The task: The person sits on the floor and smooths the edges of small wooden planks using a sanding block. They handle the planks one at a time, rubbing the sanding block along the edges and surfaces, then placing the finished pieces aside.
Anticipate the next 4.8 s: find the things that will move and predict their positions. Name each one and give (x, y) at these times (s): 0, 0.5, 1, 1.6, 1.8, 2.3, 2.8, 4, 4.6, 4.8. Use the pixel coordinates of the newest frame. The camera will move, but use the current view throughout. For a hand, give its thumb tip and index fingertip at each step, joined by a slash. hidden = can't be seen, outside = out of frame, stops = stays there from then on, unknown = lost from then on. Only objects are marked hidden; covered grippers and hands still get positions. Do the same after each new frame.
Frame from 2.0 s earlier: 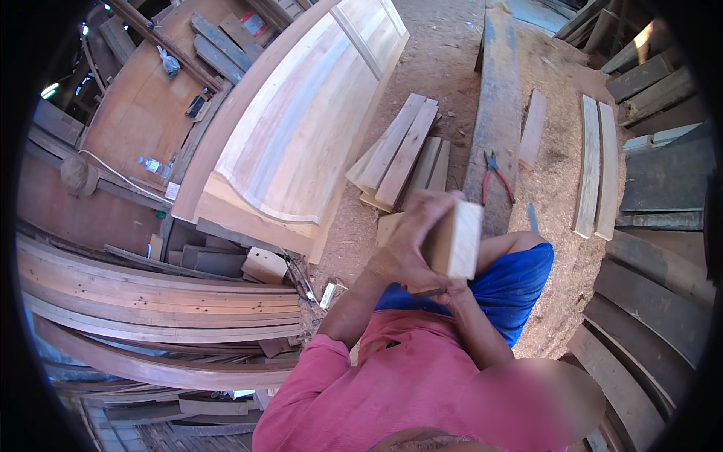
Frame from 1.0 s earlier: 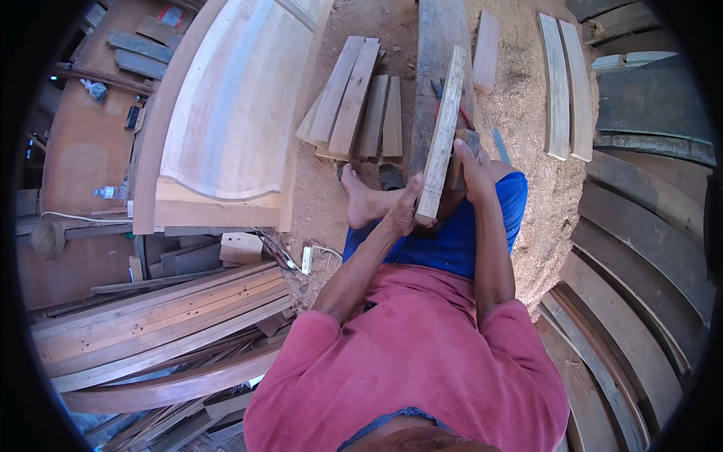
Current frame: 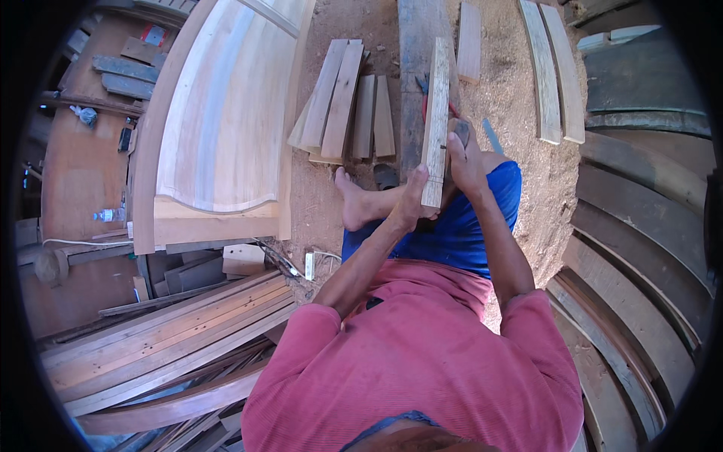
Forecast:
long pale wooden plank: (436, 122) (429, 135) (430, 140) (430, 139) (429, 141) (429, 140) (429, 138) (430, 136) (425, 142) (423, 144)
brown wooden sanding block: (456, 141) (456, 160) (454, 160) (449, 168) (449, 167) (453, 164) (453, 164) (449, 163) stops
left hand: (422, 166)/(441, 185) (406, 182)/(432, 195) (425, 210)/(412, 181) (438, 175)/(435, 171) (438, 177)/(434, 170) (441, 174)/(435, 167) (435, 172)/(431, 161) (437, 176)/(435, 168) (412, 150)/(415, 142) (423, 153)/(423, 142)
right hand: (451, 136)/(459, 116) (466, 148)/(451, 144) (462, 149)/(449, 143) (455, 164)/(454, 139) (455, 162)/(455, 138) (465, 157)/(456, 137) (463, 158)/(455, 138) (448, 165)/(450, 137) (458, 152)/(452, 135) (459, 150)/(448, 137)

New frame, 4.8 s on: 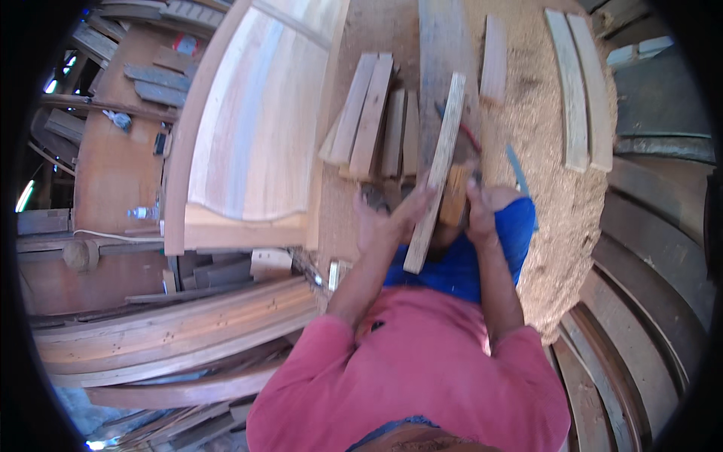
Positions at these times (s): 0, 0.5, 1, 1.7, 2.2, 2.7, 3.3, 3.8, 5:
long pale wooden plank: (438, 173) (440, 175) (357, 135) (277, 174) (322, 177) (395, 178) (481, 175) (496, 165) (368, 167)
brown wooden sanding block: (458, 195) (461, 192) (464, 192) (457, 191) (445, 190) (464, 210) (541, 212) (553, 194) (477, 175)
left hand: (436, 183)/(439, 170) (441, 185)/(439, 171) (366, 151)/(335, 128) (278, 164)/(273, 146) (311, 181)/(316, 150) (350, 191)/(383, 157) (421, 177)/(477, 144) (449, 183)/(494, 202) (363, 171)/(366, 127)
right hand: (472, 182)/(463, 167) (476, 176)/(458, 168) (481, 175)/(459, 174) (471, 174)/(455, 172) (459, 179)/(444, 167) (503, 177)/(474, 137) (583, 208)/(559, 156) (577, 192)/(556, 143) (505, 157)/(476, 140)

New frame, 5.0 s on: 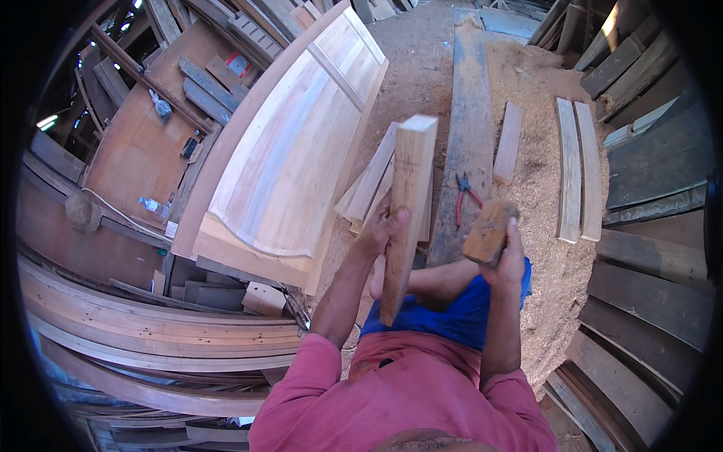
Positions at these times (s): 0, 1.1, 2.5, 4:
long pale wooden plank: (406, 215) (415, 245) (466, 218) (481, 197)
brown wooden sanding block: (489, 233) (450, 209) (476, 248) (502, 236)
left hand: (405, 215)/(407, 183) (426, 227)/(419, 196) (449, 247)/(452, 234) (464, 237)/(471, 199)
right hand: (513, 219)/(491, 205) (440, 207)/(466, 173) (477, 238)/(471, 228) (492, 236)/(516, 203)

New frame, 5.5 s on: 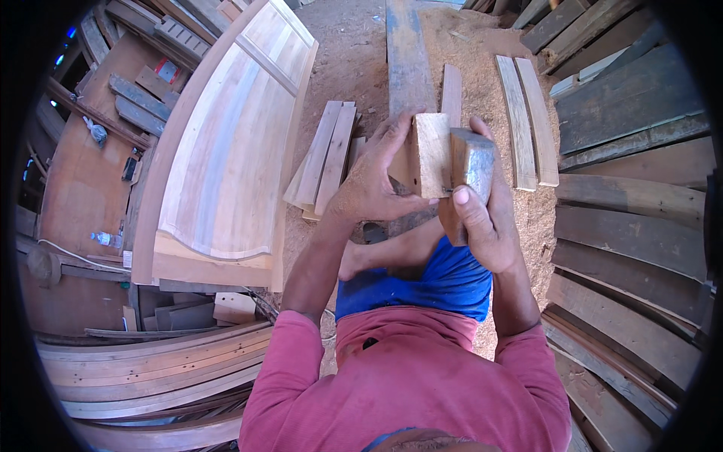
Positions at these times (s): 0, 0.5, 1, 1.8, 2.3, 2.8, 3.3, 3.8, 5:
long pale wooden plank: (418, 162) (421, 167) (406, 153) (316, 170) (344, 232) (344, 228) (352, 231) (352, 228) (322, 236)
brown wooden sanding block: (467, 181) (474, 169) (451, 166) (427, 154) (367, 167) (363, 143) (373, 101) (384, 168) (363, 260)
left hand: (435, 201)/(416, 104) (434, 204)/(424, 109) (421, 193)/(393, 103) (310, 151)/(278, 52) (305, 152)/(336, 132) (313, 147)/(339, 133) (326, 153)/(352, 139) (327, 148)/(352, 133) (312, 165)/(297, 149)
right hand: (463, 182)/(478, 123) (457, 156)/(477, 103) (444, 170)/(462, 107) (425, 176)/(438, 86) (350, 190)/(376, 132) (350, 159)/(369, 114) (362, 116)/(388, 81) (372, 191)/(392, 138) (358, 252)/(350, 231)

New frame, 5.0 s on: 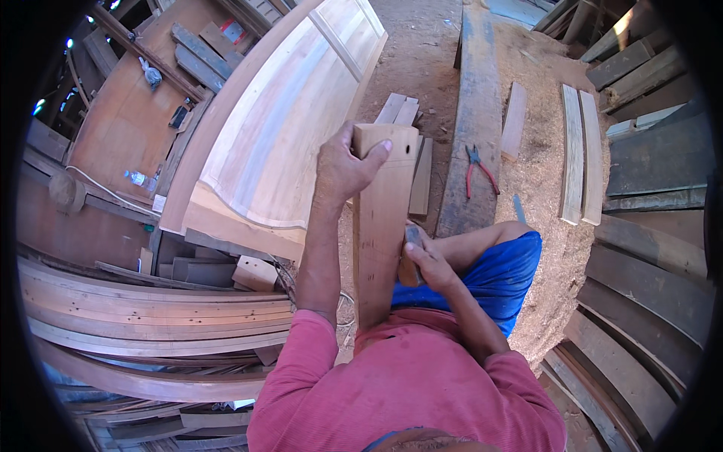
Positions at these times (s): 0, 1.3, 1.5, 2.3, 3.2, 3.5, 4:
long pale wooden plank: (381, 220) (400, 228) (398, 230) (401, 228) (471, 168) (481, 162) (487, 184)
brown wooden sanding block: (410, 254) (446, 165) (442, 164) (445, 162) (518, 174) (527, 182) (524, 137)
left hand: (387, 148)/(372, 129) (405, 156)/(414, 129) (405, 159)/(408, 132) (417, 167)/(409, 138) (479, 208)/(459, 110) (494, 208)/(472, 105) (488, 228)/(487, 126)
right hand: (408, 244)/(402, 222) (428, 179)/(460, 137) (429, 165)/(455, 129) (432, 166)/(461, 130) (534, 155)/(529, 126) (533, 172)/(543, 123) (524, 127)/(529, 101)

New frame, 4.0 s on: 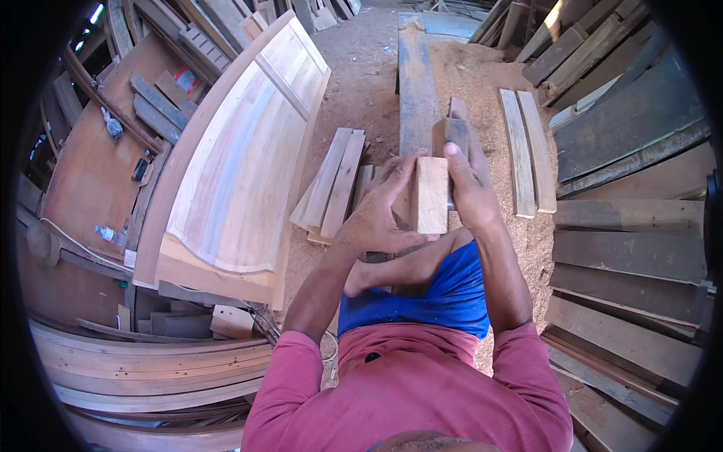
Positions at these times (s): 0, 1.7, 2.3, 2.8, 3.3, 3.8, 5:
long pale wooden plank: (424, 197) (406, 241) (411, 213) stops
brown wooden sanding block: (452, 147) (424, 258) (429, 249) (432, 239) (432, 244) (432, 239) (420, 282)
left hand: (433, 236)/(415, 144) (385, 310)/(378, 261) (404, 237)/(407, 225) (406, 241)/(410, 227) (406, 243)/(409, 230) (407, 244)/(405, 230) (405, 248)/(402, 239)
right hand: (448, 138)/(455, 113) (424, 240)/(409, 238) (425, 241)/(433, 222) (424, 241)/(435, 219) (422, 247)/(435, 223) (422, 244)/(434, 223) (418, 267)/(429, 249)

